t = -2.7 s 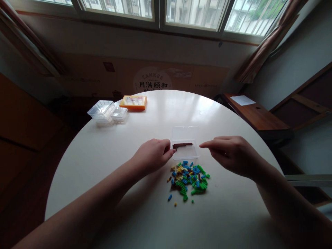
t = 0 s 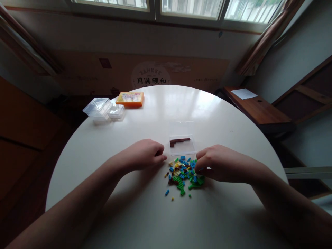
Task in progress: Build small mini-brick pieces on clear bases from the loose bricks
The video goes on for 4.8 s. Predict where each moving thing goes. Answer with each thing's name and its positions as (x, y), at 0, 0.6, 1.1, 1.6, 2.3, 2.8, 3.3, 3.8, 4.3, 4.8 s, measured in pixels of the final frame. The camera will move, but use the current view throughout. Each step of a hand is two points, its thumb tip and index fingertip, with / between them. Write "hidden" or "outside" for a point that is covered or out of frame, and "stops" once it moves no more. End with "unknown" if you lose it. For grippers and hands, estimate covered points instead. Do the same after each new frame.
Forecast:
small brown mini-brick: hidden (192, 151) (185, 143) (185, 143) (185, 140) hidden hidden hidden hidden hidden
small brown mini-brick: hidden hidden hidden hidden hidden (196, 169) (196, 169) (196, 170) (195, 170) (187, 143)
left hand: (166, 158)/(157, 162) (168, 153)/(161, 156) (172, 152)/(172, 152) (172, 153)/(171, 154) (172, 153)/(171, 153) (172, 154)/(173, 153) (171, 151)/(170, 152) (171, 150)/(170, 151) (171, 150)/(170, 151) (173, 154)/(172, 154)
right hand: (204, 171)/(204, 178) (195, 154)/(193, 155) (188, 143)/(186, 144) (190, 144)/(187, 146) (189, 142)/(185, 142) (203, 147)/(198, 147) (203, 168)/(201, 174) (202, 172)/(203, 175) (202, 169)/(200, 173) (190, 143)/(188, 145)

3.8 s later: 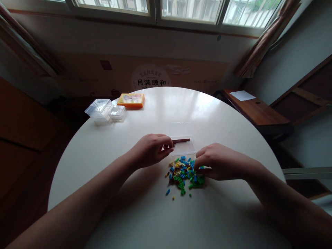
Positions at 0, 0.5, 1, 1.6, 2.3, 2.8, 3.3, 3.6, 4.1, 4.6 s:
small brown mini-brick: (196, 170) (195, 170) (187, 143) (186, 143) (187, 140) (189, 139) hidden hidden hidden hidden
left hand: (172, 150)/(171, 151) (171, 150)/(170, 151) (174, 154)/(172, 155) (174, 154)/(173, 153) (173, 156)/(171, 157) (171, 154)/(170, 156) (169, 154)/(164, 157) (166, 166)/(159, 168) (167, 170)/(163, 171) (162, 165)/(163, 168)
right hand: (201, 171)/(202, 175) (201, 168)/(200, 173) (190, 143)/(187, 145) (191, 145)/(188, 146) (191, 142)/(188, 143) (193, 140)/(190, 140) (196, 149)/(193, 148) (195, 165)/(189, 168) (191, 165)/(183, 164) (180, 169)/(177, 170)

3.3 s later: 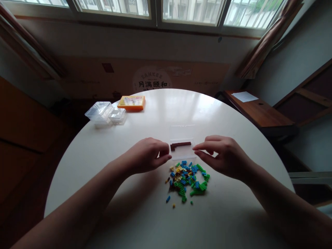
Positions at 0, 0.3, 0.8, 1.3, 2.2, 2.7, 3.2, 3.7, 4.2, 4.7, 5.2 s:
small brown mini-brick: hidden hidden hidden hidden (173, 150) (182, 153) (183, 153) (168, 149) (167, 154) stops
left hand: (170, 159)/(164, 161) (167, 171)/(160, 172) (167, 175)/(164, 176) (162, 170)/(163, 173) (170, 153)/(171, 154) (182, 156)/(183, 154) (181, 155)/(182, 155) (163, 152)/(166, 154) (162, 155)/(164, 158) stops
right hand: (198, 153)/(194, 153) (197, 170)/(191, 174) (192, 170)/(185, 169) (181, 175)/(178, 176) (190, 153)/(186, 153) (184, 158)/(181, 156) (185, 158)/(185, 154) (195, 175)/(188, 175) (191, 177)/(184, 176) (190, 176)/(186, 177) (188, 172)/(188, 172)

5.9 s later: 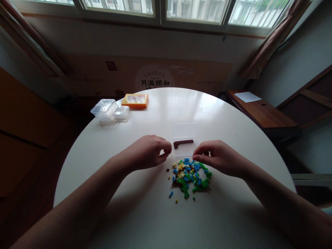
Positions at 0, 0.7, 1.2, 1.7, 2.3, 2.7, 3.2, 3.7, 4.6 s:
small brown mini-brick: (193, 157) (197, 160) hidden hidden (190, 154) (189, 153) (186, 153) (192, 148) (193, 149)
left hand: (164, 155)/(167, 158) (171, 164)/(176, 168) (171, 167)/(178, 176) (174, 169)/(187, 177) (186, 160)/(186, 158) (189, 156)/(187, 156) (184, 157)/(184, 157) (176, 184)/(184, 193) (181, 185)/(179, 183)
right hand: (193, 159)/(194, 160) (198, 163)/(198, 164) (206, 179)/(200, 182) (207, 179)/(203, 180) (192, 157)/(192, 158) (189, 156)/(190, 155) (190, 157)/(186, 153) (196, 152)/(193, 149) (197, 152)/(193, 151)

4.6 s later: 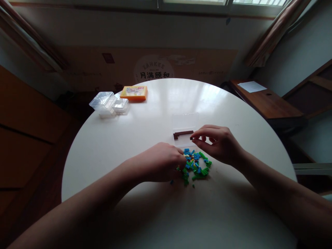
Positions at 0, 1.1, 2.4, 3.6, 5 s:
small brown mini-brick: (191, 138) (192, 138) (184, 137) (179, 138) (180, 131)
left hand: (180, 174)/(178, 171) (181, 172)/(182, 175) (172, 139)/(176, 139) (173, 139)/(176, 141) (178, 134)/(180, 134)
right hand: (196, 142)/(192, 141) (196, 141)/(193, 140) (187, 138)/(184, 140) (188, 140)/(179, 140) (182, 134)/(179, 133)

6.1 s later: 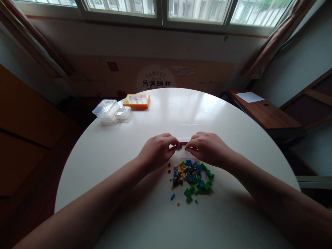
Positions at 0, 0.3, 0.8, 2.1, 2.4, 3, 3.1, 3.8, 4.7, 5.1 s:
left hand: (175, 147)/(179, 148) (174, 149)/(179, 149) (176, 150)/(176, 149) (170, 178)/(160, 174) (173, 180)/(162, 176) (172, 182)/(162, 177) (172, 181)/(162, 177) (172, 179)/(162, 176) (173, 184)/(164, 180) (167, 182)/(162, 182)
right hand: (189, 149)/(186, 151) (192, 149)/(186, 151) (192, 150)/(183, 150) (207, 169)/(198, 178) (201, 175)/(191, 182) (196, 186)/(185, 191) (194, 183)/(184, 188) (192, 188)/(186, 197) (190, 188)/(192, 193) (193, 187)/(190, 194)

